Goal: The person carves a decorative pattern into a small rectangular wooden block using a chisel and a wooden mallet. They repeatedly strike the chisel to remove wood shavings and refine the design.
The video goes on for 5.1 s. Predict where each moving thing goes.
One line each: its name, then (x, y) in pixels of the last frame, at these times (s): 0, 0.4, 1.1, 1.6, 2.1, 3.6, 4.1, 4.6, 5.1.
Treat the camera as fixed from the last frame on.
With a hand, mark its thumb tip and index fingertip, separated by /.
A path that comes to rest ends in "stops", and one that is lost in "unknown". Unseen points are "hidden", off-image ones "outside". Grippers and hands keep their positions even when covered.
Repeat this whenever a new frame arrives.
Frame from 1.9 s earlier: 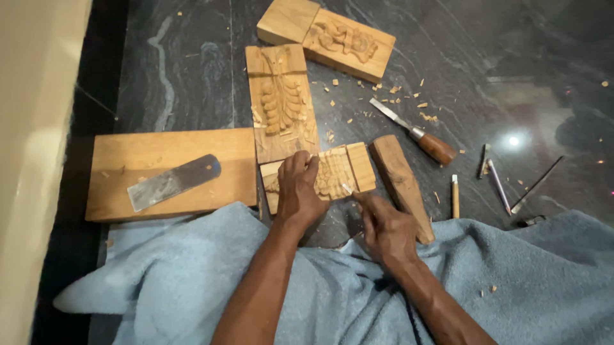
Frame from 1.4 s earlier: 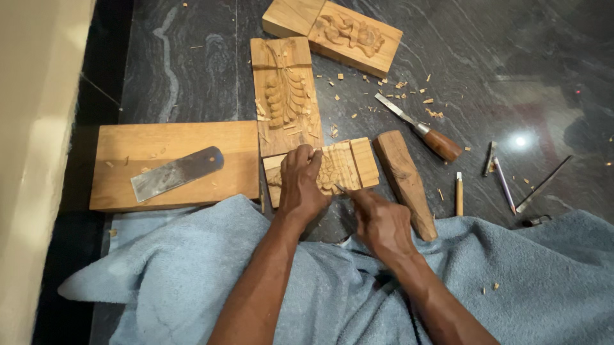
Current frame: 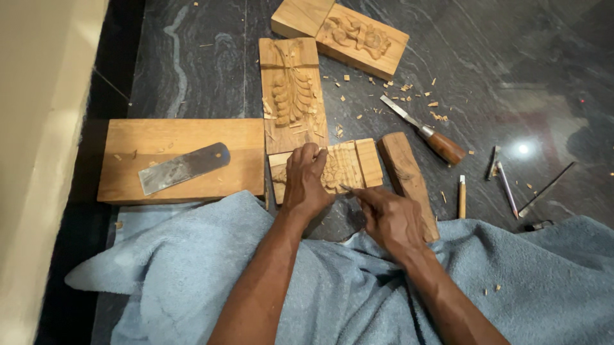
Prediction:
small thin metal carving chisel: (351, 190) (350, 186) (372, 189) (346, 191) (348, 191) (377, 181) (393, 183) (398, 187) (393, 180)
left hand: (337, 188)/(327, 151) (334, 191)/(326, 152) (332, 184)/(326, 149) (341, 184)/(326, 148) (339, 185)/(325, 149) (328, 186)/(323, 152) (322, 202)/(309, 149) (295, 202)/(295, 161) (376, 211)/(386, 183)
right hand: (363, 202)/(355, 190) (367, 193)/(352, 184) (374, 190)/(368, 182) (362, 204)/(350, 194) (355, 207)/(347, 191) (386, 192)/(383, 183) (398, 194)/(394, 184) (399, 196)/(397, 184) (404, 195)/(400, 181)

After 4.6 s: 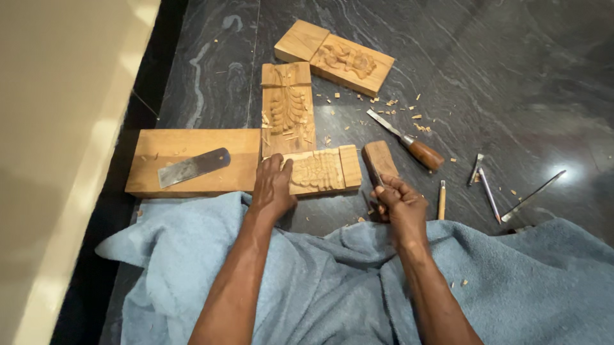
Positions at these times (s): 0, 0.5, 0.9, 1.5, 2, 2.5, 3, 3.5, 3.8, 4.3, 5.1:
small thin metal carving chisel: (380, 181) (376, 175) (364, 177) (345, 182) (330, 185) (327, 185) (328, 183) (327, 184) (324, 182) stops
dark wooden block mallet: (388, 184) (388, 184) (388, 184) (388, 184) (391, 183) (393, 188) (390, 188) (391, 189) (411, 188) (392, 195) (388, 196)
left hand: (292, 196)/(290, 160) (349, 196)/(357, 172) (389, 210)/(405, 170) (379, 187)/(377, 158) (375, 182)/(380, 156) (372, 178)/(371, 176) (371, 180)/(370, 172) (371, 179)/(371, 174) (366, 180)/(369, 178) (364, 182)/(365, 179) (365, 186)/(365, 181)
right hand: (380, 188)/(380, 179) (384, 188)/(383, 176) (402, 199)/(400, 186) (395, 194)/(409, 182) (382, 199)/(401, 181) (389, 207)/(400, 195) (387, 208)/(401, 194) (389, 209)/(403, 194) (396, 217)/(412, 198) (378, 225)/(398, 195) (376, 224)/(395, 192)

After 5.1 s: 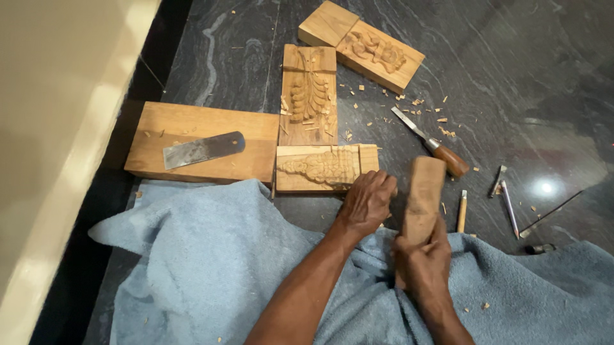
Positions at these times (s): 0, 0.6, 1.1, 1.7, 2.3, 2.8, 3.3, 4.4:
small thin metal carving chisel: (344, 187) (342, 184) (342, 180) (338, 178) (341, 176) stops
dark wooden block mallet: (421, 215) (412, 210) (406, 209) (411, 205) (409, 201) (407, 202) (396, 203) (402, 202)
left hand: (388, 199)/(389, 193) (386, 199)/(385, 193) (379, 194)/(383, 188) (379, 190)/(382, 186) (379, 189)/(384, 187) (379, 188)/(384, 187) stops
right hand: (398, 241)/(419, 209) (397, 243)/(430, 209) (394, 239)/(422, 220) (398, 233)/(427, 213) (396, 232)/(421, 217) (398, 229)/(423, 210) stops

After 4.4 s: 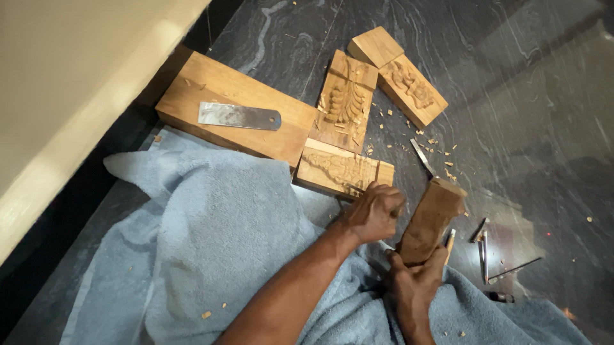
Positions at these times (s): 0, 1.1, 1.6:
dark wooden block mallet: (430, 226) (416, 223) (424, 225)

